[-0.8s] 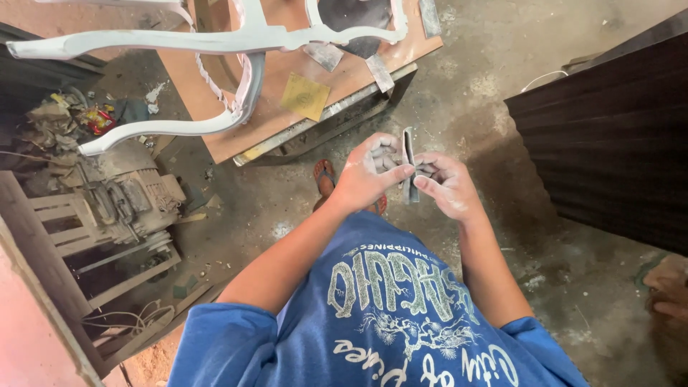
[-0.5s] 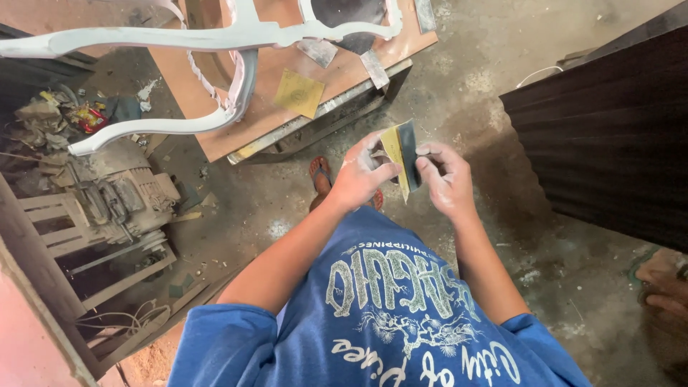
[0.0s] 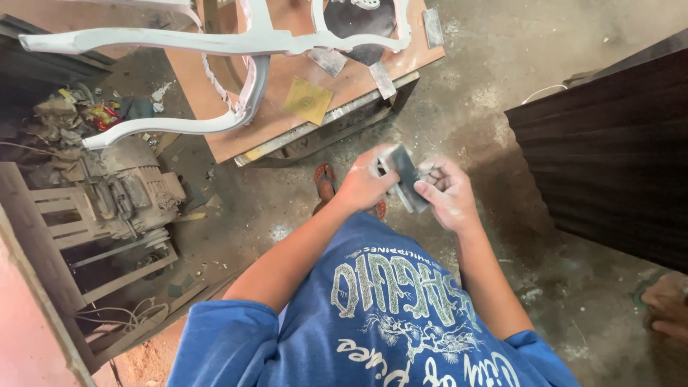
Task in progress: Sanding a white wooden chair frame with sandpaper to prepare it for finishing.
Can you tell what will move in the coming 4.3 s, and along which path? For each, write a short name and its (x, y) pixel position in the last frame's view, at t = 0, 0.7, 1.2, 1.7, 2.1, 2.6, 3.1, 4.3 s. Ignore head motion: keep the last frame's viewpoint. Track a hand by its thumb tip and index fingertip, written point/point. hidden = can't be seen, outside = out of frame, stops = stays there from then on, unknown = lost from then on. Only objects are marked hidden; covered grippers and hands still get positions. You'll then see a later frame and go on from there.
folded gray sandpaper with yellow backing: (405, 178) (402, 200) (322, 203) (294, 215) (309, 204) (257, 205) (265, 200) (317, 177)
left hand: (400, 176)/(401, 152) (401, 190)/(406, 185) (318, 199)/(321, 197) (289, 210)/(292, 209) (304, 199)/(308, 195) (251, 202)/(256, 197) (251, 194)/(259, 193) (228, 170)/(228, 154)
right hand: (418, 181)/(423, 162) (435, 195)/(438, 180) unknown

